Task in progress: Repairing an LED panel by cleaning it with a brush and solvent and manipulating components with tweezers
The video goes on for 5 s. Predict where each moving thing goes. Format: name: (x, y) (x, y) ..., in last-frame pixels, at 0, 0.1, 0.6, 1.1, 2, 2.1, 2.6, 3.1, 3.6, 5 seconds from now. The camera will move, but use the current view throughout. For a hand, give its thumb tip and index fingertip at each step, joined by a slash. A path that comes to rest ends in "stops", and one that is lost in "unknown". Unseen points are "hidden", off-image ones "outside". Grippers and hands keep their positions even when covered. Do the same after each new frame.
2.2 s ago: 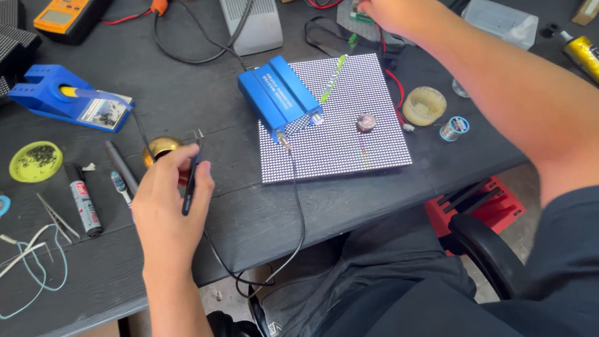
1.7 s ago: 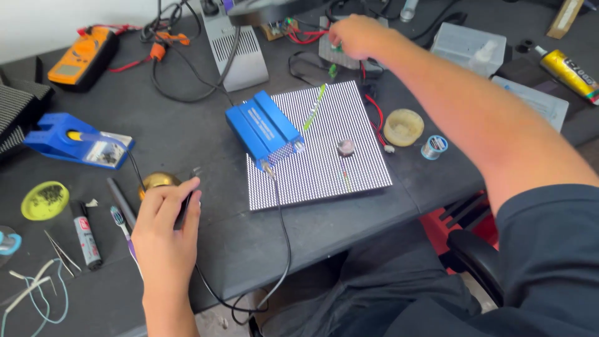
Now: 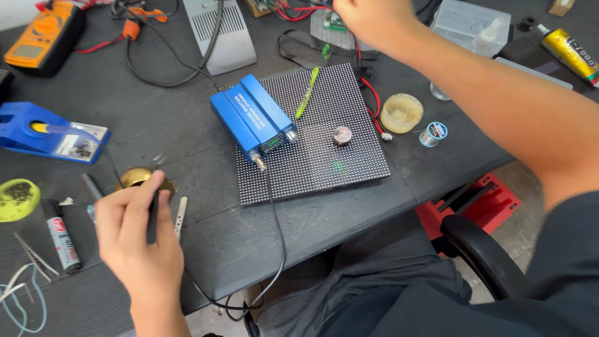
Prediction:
black curved tweezers: (153, 206) (161, 208) (325, 165) (330, 162) stops
left hand: (157, 191)/(155, 174) (168, 188)/(163, 175) (333, 163)/(331, 148) (338, 149)/(333, 141) stops
right hand: (349, 3)/(362, 10) (356, 2)/(384, 24) (363, 187)/(368, 140) (359, 171)/(362, 137) (361, 170)/(364, 143) stops

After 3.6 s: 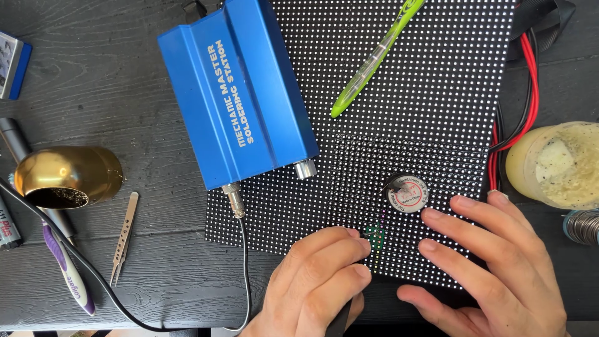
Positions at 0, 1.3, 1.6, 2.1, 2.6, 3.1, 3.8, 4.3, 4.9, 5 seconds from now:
black curved tweezers: (342, 314) (341, 314) (341, 314) (341, 314) (342, 315) hidden hidden (130, 209) (142, 217) (144, 218)
left hand: (360, 285)/(363, 269) (360, 291)/(361, 269) (362, 288)/(364, 268) (361, 289)/(362, 268) (363, 289)/(365, 269) outside/(380, 315) outside (107, 327)/(50, 291) (141, 317)/(156, 319) (248, 328)/(269, 330)
right hand: (401, 289)/(429, 246) (400, 291)/(428, 247) (402, 291)/(426, 247) (401, 290)/(426, 246) (402, 290)/(427, 246) (437, 300)/(452, 275) outside outside outside outside

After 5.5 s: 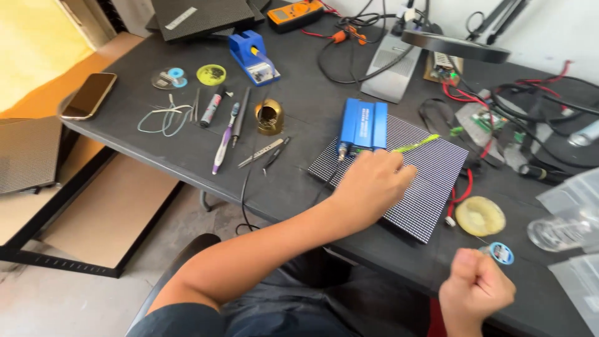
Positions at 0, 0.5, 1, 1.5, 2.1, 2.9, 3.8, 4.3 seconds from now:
small round tin: (351, 162) (297, 139) stops
purple and white toothbrush: (226, 139) (226, 139) (227, 130) (224, 127) (358, 174) (349, 183) (351, 183) (353, 193)
clear spray bottle: (564, 230) (564, 230) (564, 230) (564, 230) outside outside (409, 239) (415, 239)
left hand: (398, 179)/(397, 180) (291, 148)/(286, 147) (218, 153)/(213, 153) (218, 158)/(218, 137) (331, 178)/(347, 166) (331, 180)/(341, 168) (328, 186)/(339, 171) (328, 199)/(345, 182)
right hand: (469, 251)/(462, 276) (454, 250)/(438, 266) (421, 253)/(415, 258) (518, 267)/(524, 265) (585, 214)/outside (356, 300)/(342, 323) (381, 225)/(392, 190) (388, 222)/(402, 192)

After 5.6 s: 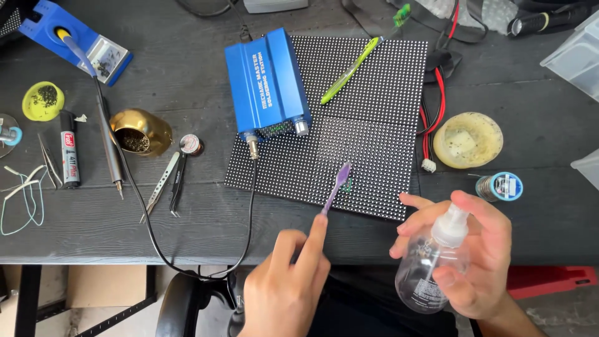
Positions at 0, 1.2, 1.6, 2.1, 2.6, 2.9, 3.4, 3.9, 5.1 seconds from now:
purple and white toothbrush: (326, 210) (391, 259) (448, 278) (388, 245) (502, 311) (482, 293) (321, 205) (291, 210) (266, 229)
clear spray bottle: (432, 264) outside outside outside outside outside outside outside (338, 252)
left hand: (308, 244)/(318, 217) (369, 283)/(385, 262) (416, 297)/(438, 265) (366, 270)/(371, 226) (456, 327)/(470, 302) (439, 312)/(451, 281) (306, 226)/(306, 221) (271, 243)/(281, 219) (252, 268)/(253, 238)
right hand: (440, 268)/(463, 201) outside/(458, 284) outside/(466, 300) outside outside/(491, 331) outside outside outside/(415, 301) (324, 256)/(326, 201)

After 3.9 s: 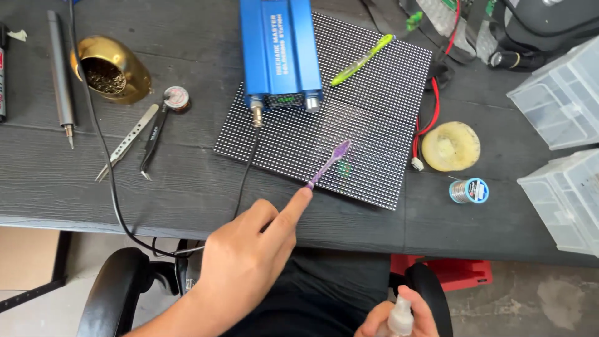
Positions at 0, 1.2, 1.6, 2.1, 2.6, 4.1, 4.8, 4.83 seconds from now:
purple and white toothbrush: (312, 184) (287, 201) (289, 199) (288, 202) (285, 201) (299, 202) (333, 189) (334, 187)
clear spray bottle: (399, 323) (367, 229) (384, 257) (373, 257) (373, 255) (386, 236) (430, 242) (430, 242)
left hand: (280, 217)/(304, 191) (258, 241)/(274, 207) (258, 238)/(276, 205) (255, 240)/(275, 210) (255, 239)/(274, 206) (267, 232)/(288, 204) (305, 228)/(331, 196) (307, 226)/(332, 194)
right hand: (386, 336)/(405, 284) (346, 233)/(363, 177) (348, 262)/(406, 195) (348, 246)/(387, 200) (349, 247)/(382, 194) (361, 236)/(386, 185) (402, 245)/(410, 182) (404, 246)/(410, 182)

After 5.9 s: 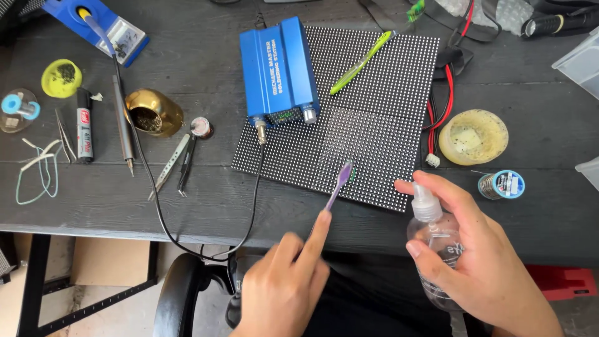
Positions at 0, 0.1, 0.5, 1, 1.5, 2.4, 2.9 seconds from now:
purple and white toothbrush: (328, 209) (325, 220) (331, 221) (329, 234) (322, 213) (321, 211) (329, 203)
clear spray bottle: (436, 251) (438, 255) (437, 256) (435, 261) (433, 261) (426, 262) (424, 271)
left hand: (312, 249)/(323, 216) (303, 265)/(320, 227) (312, 265)/(327, 229) (308, 273)/(324, 238) (308, 253)/(318, 219) (310, 252)/(317, 216) (314, 247)/(326, 208)

